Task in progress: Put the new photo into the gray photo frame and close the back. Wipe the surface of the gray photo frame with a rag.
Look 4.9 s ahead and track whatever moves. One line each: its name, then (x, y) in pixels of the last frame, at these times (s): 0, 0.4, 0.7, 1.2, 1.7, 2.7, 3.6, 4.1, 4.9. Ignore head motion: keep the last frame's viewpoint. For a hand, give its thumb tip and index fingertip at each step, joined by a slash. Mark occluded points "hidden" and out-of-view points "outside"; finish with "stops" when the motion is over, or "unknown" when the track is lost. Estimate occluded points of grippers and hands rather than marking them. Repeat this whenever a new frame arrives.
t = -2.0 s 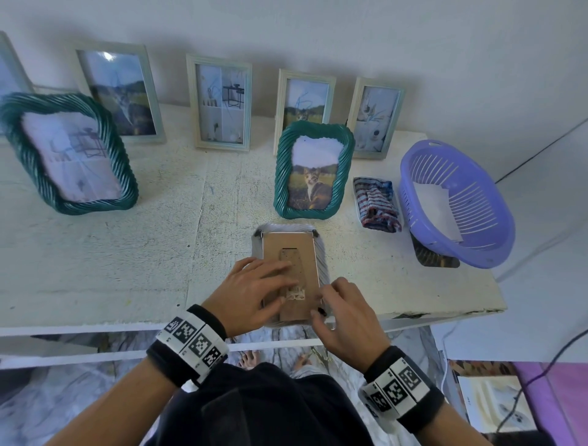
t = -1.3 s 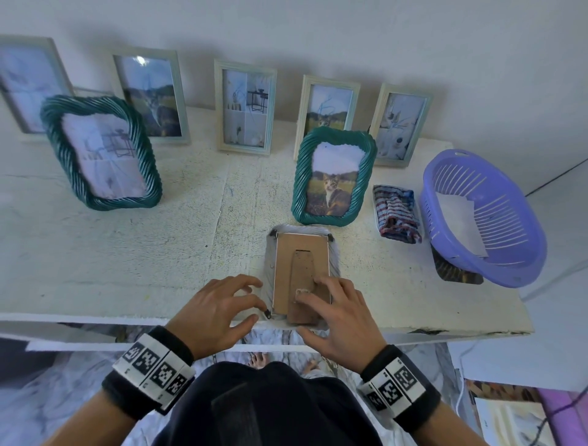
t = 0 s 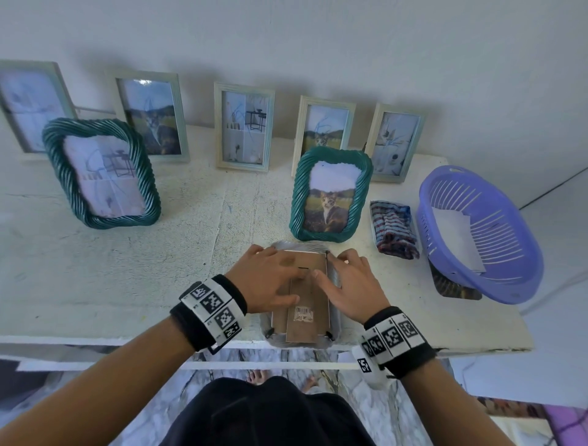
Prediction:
gray rope-edged photo frame: (301, 294) (302, 294) (302, 294) (299, 294) (299, 294) (284, 293) (314, 295) stops
striped rag: (394, 230) (394, 230) (394, 230) (394, 230) (394, 230) (394, 230) (394, 230) (386, 215) (348, 255)
left hand: (302, 299)/(305, 275) (298, 297)/(304, 277) (296, 299)/(305, 276) (282, 272)/(275, 248) (274, 260)/(277, 253) (253, 267)/(248, 241) (287, 305)/(284, 261) (288, 302)/(286, 258) (288, 306)/(293, 253)
right hand: (316, 271)/(327, 256) (324, 270)/(322, 259) (322, 272)/(324, 256) (306, 293)/(310, 268) (305, 296)/(310, 268) (294, 291)/(298, 267) (339, 281)/(350, 294) (376, 219)/(383, 202) (359, 271)/(345, 248)

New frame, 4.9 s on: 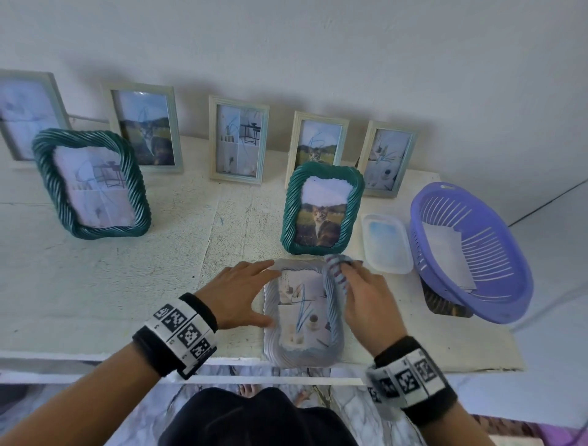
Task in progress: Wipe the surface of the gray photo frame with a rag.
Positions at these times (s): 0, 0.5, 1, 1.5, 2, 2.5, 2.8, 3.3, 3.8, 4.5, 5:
striped rag: (338, 270) (309, 282) (297, 300) (317, 289) (312, 305) (319, 311) (309, 326) (311, 299) (313, 334) (288, 278) (301, 279)
left hand: (277, 322)/(283, 267) (276, 331)/(283, 275) (276, 331)/(282, 277) (276, 332)/(282, 279) (275, 333)/(282, 279) (276, 333)/(282, 279) (276, 334)/(282, 280) (276, 333)/(283, 278) (276, 332)/(283, 277) (278, 333)/(276, 252) (277, 332)/(276, 257)
right hand: (349, 287)/(335, 263) (313, 325)/(305, 299) (303, 323)/(294, 305) (326, 310)/(315, 290) (326, 333)/(315, 315) (330, 330)/(322, 318) (324, 350)/(311, 334) (320, 324)/(312, 310) (332, 356)/(319, 349) (294, 299)/(292, 282) (311, 312)/(312, 297)

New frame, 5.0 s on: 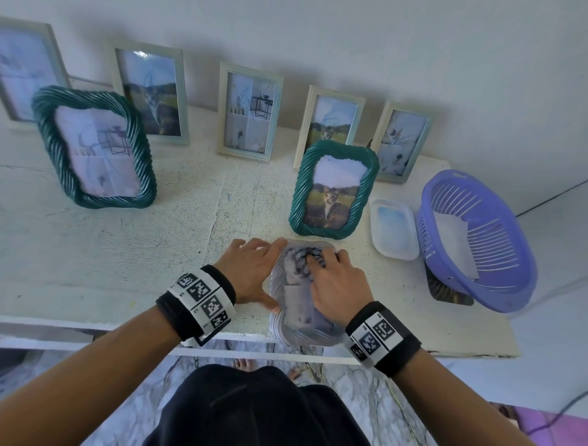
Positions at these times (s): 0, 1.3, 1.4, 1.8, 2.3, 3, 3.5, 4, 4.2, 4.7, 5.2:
gray rope-edged photo frame: (306, 292) (311, 291) (310, 292) (309, 292) (309, 294) (311, 302) (314, 297) (316, 294) (316, 294) (318, 291) (305, 265)
striped rag: (309, 260) (298, 310) (298, 282) (298, 280) (321, 292) (337, 322) (389, 214) (391, 218) (394, 231) stops
left hand: (283, 311)/(284, 236) (284, 311)/(285, 235) (283, 311)/(286, 236) (284, 310)/(285, 236) (283, 311)/(287, 237) (284, 311)/(287, 238) (284, 309)/(289, 236) (284, 308)/(290, 242) (286, 306)/(289, 247) (309, 288)/(294, 247) (309, 227)/(299, 214)
right hand: (317, 293)/(318, 278) (311, 337)/(302, 322) (305, 307)/(300, 293) (302, 296)/(297, 283) (331, 306)/(323, 292) (350, 332)/(330, 321) (385, 229)/(387, 215) (371, 230)/(386, 213) (345, 271)/(349, 263) (338, 273)/(335, 269) (297, 263)/(296, 239)

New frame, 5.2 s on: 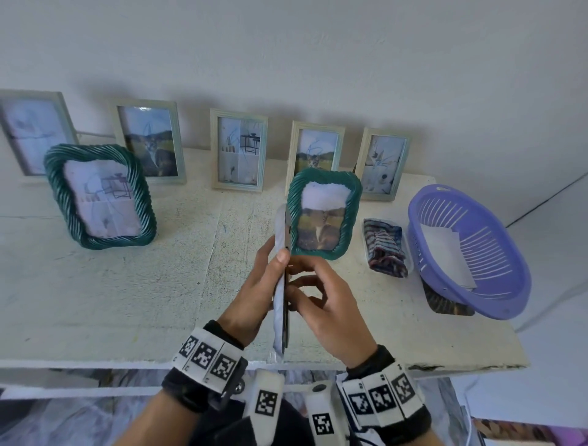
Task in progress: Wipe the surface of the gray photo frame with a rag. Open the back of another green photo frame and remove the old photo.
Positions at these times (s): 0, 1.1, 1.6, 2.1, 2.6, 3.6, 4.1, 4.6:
gray rope-edged photo frame: (281, 283) (285, 286) (235, 234) (227, 201) stops
green rope-edged photo frame: (100, 196) (100, 196) (100, 196) (100, 196) (100, 196) (208, 256) (308, 286) (321, 304)
old photo of furniture: (101, 198) (101, 198) (101, 198) (101, 198) (101, 198) (208, 256) (304, 278) (317, 290)
left hand: (294, 249)/(289, 239) (225, 236)/(262, 254) (180, 189)/(216, 214) (183, 153)/(203, 183) (152, 220)/(165, 216) (168, 252)/(166, 231) (336, 305)/(268, 243) (347, 336)/(298, 251)
right hand: (287, 285)/(285, 262) (333, 239)/(294, 241) (282, 213)/(276, 206) (255, 199)/(257, 176) (221, 223)/(218, 226) (252, 240)/(243, 234) (340, 275)/(329, 258) (364, 253)/(326, 259)

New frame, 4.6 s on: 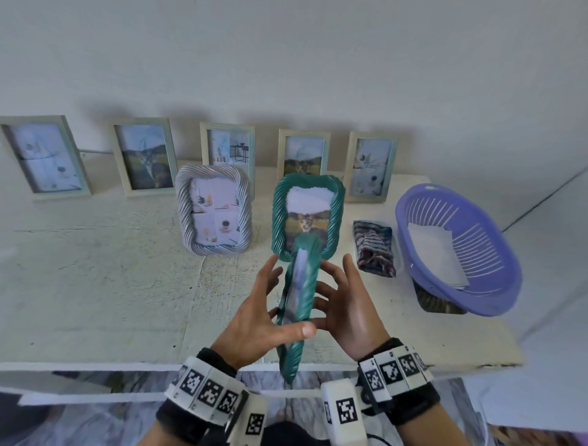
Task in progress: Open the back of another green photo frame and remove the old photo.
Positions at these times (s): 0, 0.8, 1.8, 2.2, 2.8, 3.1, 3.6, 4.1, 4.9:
green rope-edged photo frame: (300, 303) (303, 315) (308, 327) stops
brown backing board with stand: hidden (304, 315) (310, 327) stops
left hand: (316, 332)/(278, 253) (269, 312)/(263, 311) (271, 317)/(268, 325) (274, 316)/(268, 319) (287, 280)/(274, 284) (281, 281)/(275, 287) (309, 343)/(272, 282) (310, 347)/(272, 286) (296, 363)/(273, 294)
right hand: (340, 253)/(307, 260) (344, 291)/(335, 293) (340, 303)/(330, 286) (326, 323)/(323, 292) (318, 338)/(312, 304) (319, 336)/(313, 303) (350, 347)/(334, 345) (357, 355)/(349, 364) (341, 353)/(321, 340)

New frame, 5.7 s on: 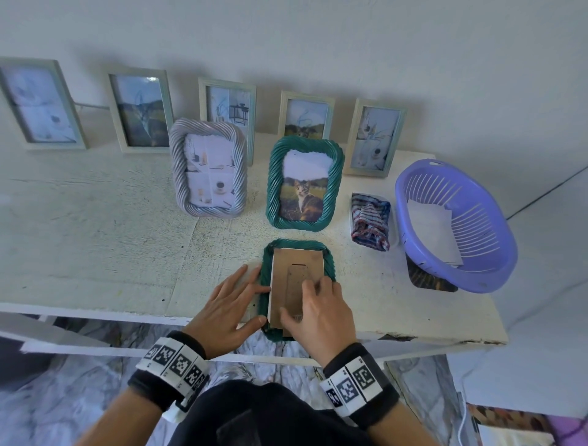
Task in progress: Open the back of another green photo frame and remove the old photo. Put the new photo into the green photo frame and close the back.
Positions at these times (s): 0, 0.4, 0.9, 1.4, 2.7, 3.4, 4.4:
green rope-edged photo frame: (297, 291) (297, 291) (299, 291) (299, 291) (299, 289) (299, 288) (307, 305)
brown backing board with stand: (297, 288) (318, 271) (383, 291) (370, 277) (372, 271) stops
old photo of furniture: hidden (295, 288) (295, 288) (295, 288) (297, 283) (320, 261) (405, 302)
left hand: (266, 317)/(270, 287) (265, 316)/(268, 289) (265, 317)/(268, 287) (266, 317)/(269, 287) (267, 317)/(269, 285) (267, 317)/(271, 291) (360, 265)/(364, 252)
right hand: (280, 318)/(304, 301) (321, 288)/(321, 280) (396, 300)/(386, 286) (362, 290)/(365, 273) (296, 322)/(297, 306) (341, 286)/(335, 274) (438, 333)/(436, 326)

